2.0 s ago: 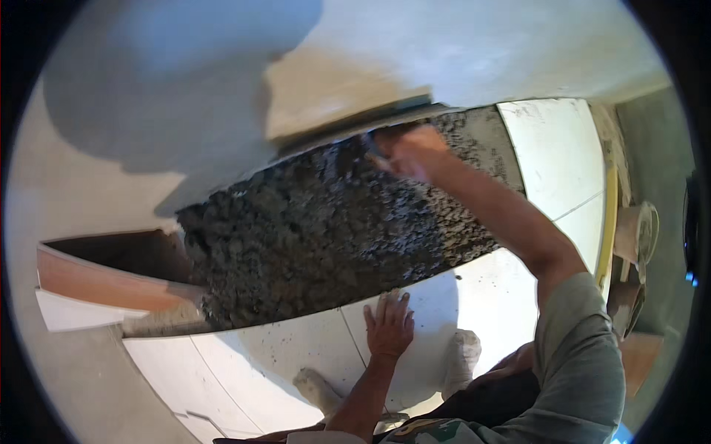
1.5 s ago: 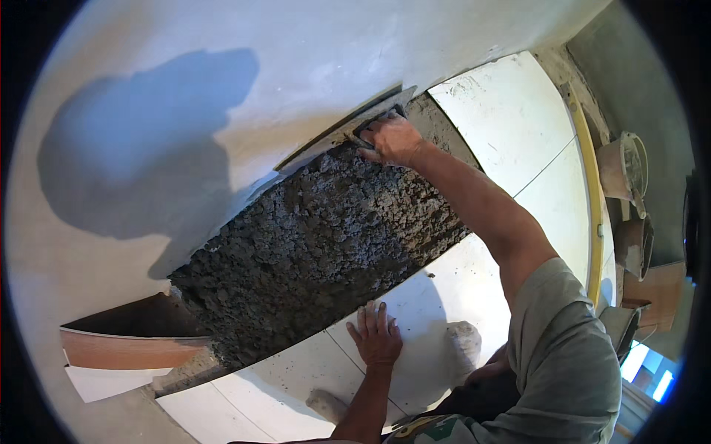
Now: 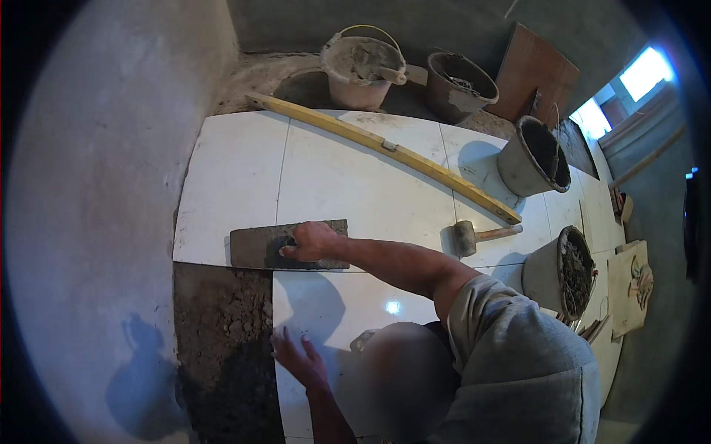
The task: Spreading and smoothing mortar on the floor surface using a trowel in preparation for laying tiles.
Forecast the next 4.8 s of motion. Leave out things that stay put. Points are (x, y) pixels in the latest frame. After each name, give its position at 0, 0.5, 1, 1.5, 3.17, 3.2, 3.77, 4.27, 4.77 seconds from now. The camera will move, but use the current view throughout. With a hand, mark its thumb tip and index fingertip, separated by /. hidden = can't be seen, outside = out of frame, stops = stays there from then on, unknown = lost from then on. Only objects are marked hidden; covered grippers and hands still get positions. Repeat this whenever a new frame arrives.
brown water bucket with wire handle: (460, 87) (460, 87) (460, 87) (460, 87) (460, 87) (460, 87) (461, 85) (480, 93) (448, 127)
green and white plastic scoop cup: (463, 85) (463, 85) (463, 85) (463, 85) (463, 85) (463, 85) (463, 85) (493, 105) (447, 150)
left hand: (303, 339)/(284, 329) (340, 295)/(306, 284) (347, 293)/(303, 279) (354, 284)/(308, 273) (345, 298)/(294, 284) (345, 298)/(294, 286) (344, 300)/(292, 291) (347, 293)/(296, 286) (347, 289)/(295, 283)
right hand: (285, 252)/(306, 244) (324, 192)/(330, 192) (380, 220)/(385, 230) (463, 221)/(469, 221) (420, 114)/(427, 99) (429, 98)/(438, 85) (494, 45)/(492, 50) (529, 30)/(529, 41) (517, 78)/(515, 95)

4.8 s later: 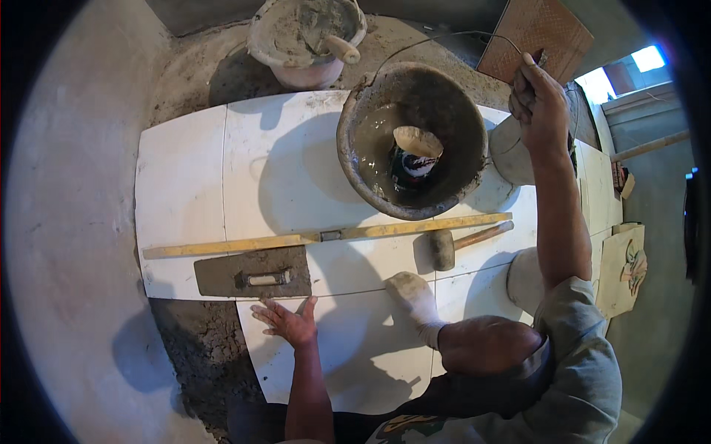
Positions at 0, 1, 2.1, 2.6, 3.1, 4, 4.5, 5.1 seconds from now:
brown water bucket with wire handle: (412, 141) (387, 168) stops
green and white plastic scoop cup: (416, 155) (429, 143) (214, 326) (226, 327) (210, 300) (446, 121) (441, 111) (436, 102)
left hand: (313, 302)/(260, 302) (293, 314)/(265, 307) (302, 340)/(303, 330) (284, 359)/(287, 345) (299, 346)/(302, 332) (263, 344)/(272, 341) (278, 360)/(279, 354) (242, 384)/(235, 377)
right hand: (528, 62)/(523, 88) (416, 140)/(415, 140) (221, 361)/(218, 359) (225, 364)/(224, 360) (213, 354)/(213, 348) (452, 133)/(454, 116) (410, 145)/(413, 138) (454, 89)/(451, 73)

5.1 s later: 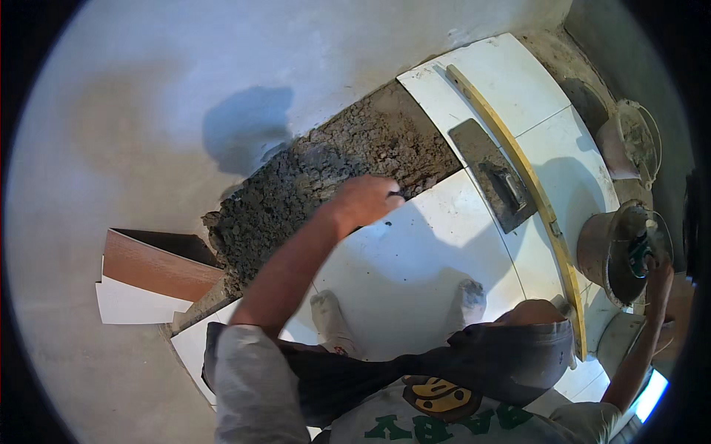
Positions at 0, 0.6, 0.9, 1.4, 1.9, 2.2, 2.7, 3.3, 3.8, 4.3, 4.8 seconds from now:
rectangular mortar trowel: (492, 175) (492, 175) (492, 175) (492, 175) (492, 175) (492, 175) (492, 175) (482, 168) (368, 156) (307, 198) (341, 156)
green and white plastic scoop cup: (641, 253) (390, 144) (301, 187) (395, 133) (413, 129) (571, 110) (623, 244) hidden hidden hidden hidden
left hand: (399, 200)/(390, 191) (304, 256)/(305, 254) (315, 261)/(318, 259) (336, 277)/(339, 275) (332, 263)/(334, 262) (314, 250)/(316, 248) (329, 246)/(329, 242) (323, 261)/(327, 260) (298, 275)/(306, 275) (302, 265)/(311, 265) (308, 257)/(316, 257)
right hand: (653, 257)/(658, 251) (405, 154)/(401, 147) (311, 205)/(310, 201) (377, 159)/(381, 155) (423, 137)/(429, 128) (585, 126)/(590, 118) (629, 230)/(635, 234) (487, 177)/(499, 171) (374, 145)/(396, 155) (307, 197)/(328, 195) (337, 171)/(354, 164)

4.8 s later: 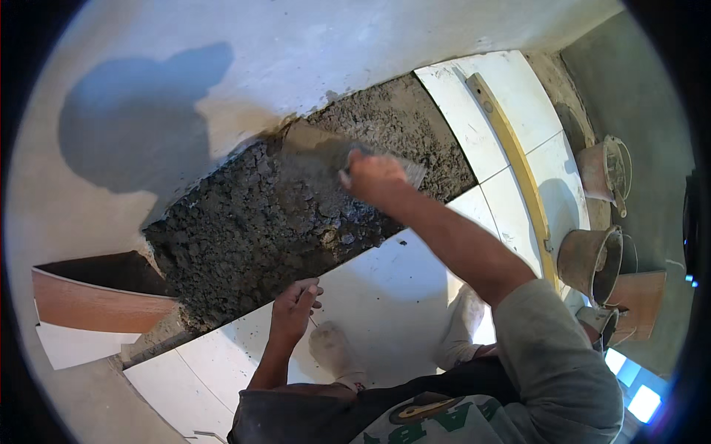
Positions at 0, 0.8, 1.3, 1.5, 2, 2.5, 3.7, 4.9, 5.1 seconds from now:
rectangular mortar trowel: (351, 158) (364, 147) (349, 176) (300, 204) (402, 145) (412, 133) (420, 140) (298, 205) (261, 224)
left hand: (312, 288)/(316, 284) (305, 286)/(309, 282) (308, 293)/(313, 287) (307, 290)/(312, 284) (311, 290)/(313, 286) (319, 290)/(321, 287) (313, 298)/(316, 295) (307, 298)/(311, 295) (270, 297)/(278, 295)
right hand: (344, 176)/(361, 167) (367, 159)/(388, 153) (350, 167)/(370, 181) (303, 198)/(324, 195) (397, 144)/(419, 147) (412, 139)/(432, 138) (428, 145)/(439, 153) (309, 207)/(317, 208) (269, 233)/(279, 227)

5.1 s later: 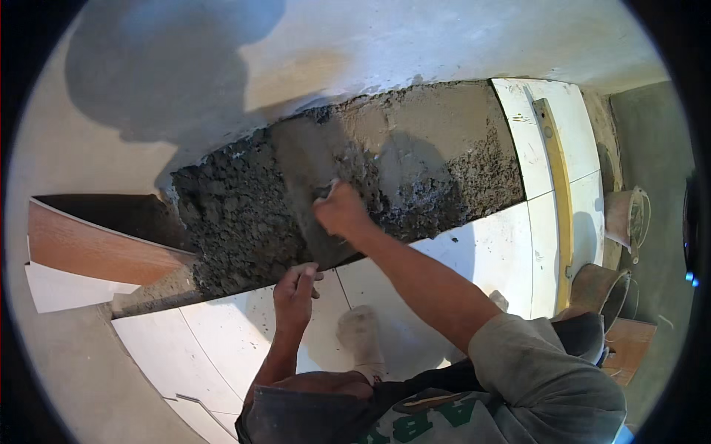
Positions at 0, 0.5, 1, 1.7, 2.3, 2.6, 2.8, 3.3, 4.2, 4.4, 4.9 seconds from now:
rectangular mortar trowel: (315, 191) (308, 201) (287, 148) (334, 209) (352, 230) (365, 195) (371, 195) (351, 222) (350, 175) (352, 144) (356, 165)
left hand: (310, 272)/(316, 270) (278, 260)/(287, 258) (281, 271)/(289, 270) (265, 261)/(273, 258) (281, 256)/(289, 253) (277, 256)/(284, 252) (274, 265)/(281, 262) (277, 259)/(284, 257) (283, 259)/(291, 256) (282, 260)/(289, 258) (298, 257)/(305, 256)
right hand: (318, 202)/(328, 198) (305, 202)/(327, 184) (286, 150)/(300, 134) (340, 218)/(352, 201) (353, 242)/(359, 228) (370, 209)/(373, 199) (377, 206)/(387, 187) (354, 236)/(365, 220) (363, 175)/(384, 165) (358, 154)/(374, 141) (364, 166)/(382, 154)

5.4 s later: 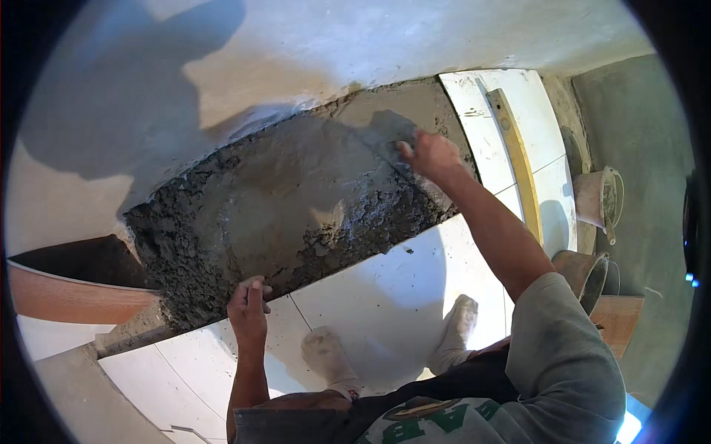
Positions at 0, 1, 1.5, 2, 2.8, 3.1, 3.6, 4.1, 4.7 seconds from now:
rectangular mortar trowel: (400, 147) (369, 156) (413, 144) (328, 225) (384, 226) (373, 222) (366, 169) (349, 233) (335, 219)
left hand: (255, 283)/(261, 280) (268, 281)/(274, 279) (259, 294)/(265, 291) (256, 291)/(262, 287) (262, 291)/(269, 288) (272, 286)/(278, 283) (280, 291)/(284, 290) (273, 294)/(279, 292) (264, 296)/(270, 294)
right hand: (403, 146)/(420, 143) (362, 166)/(377, 157) (421, 147)/(442, 143) (332, 230)/(338, 209) (394, 240)/(403, 222) (378, 236)/(387, 219) (371, 176)/(381, 160) (352, 246)/(357, 227) (338, 232)/(349, 213)

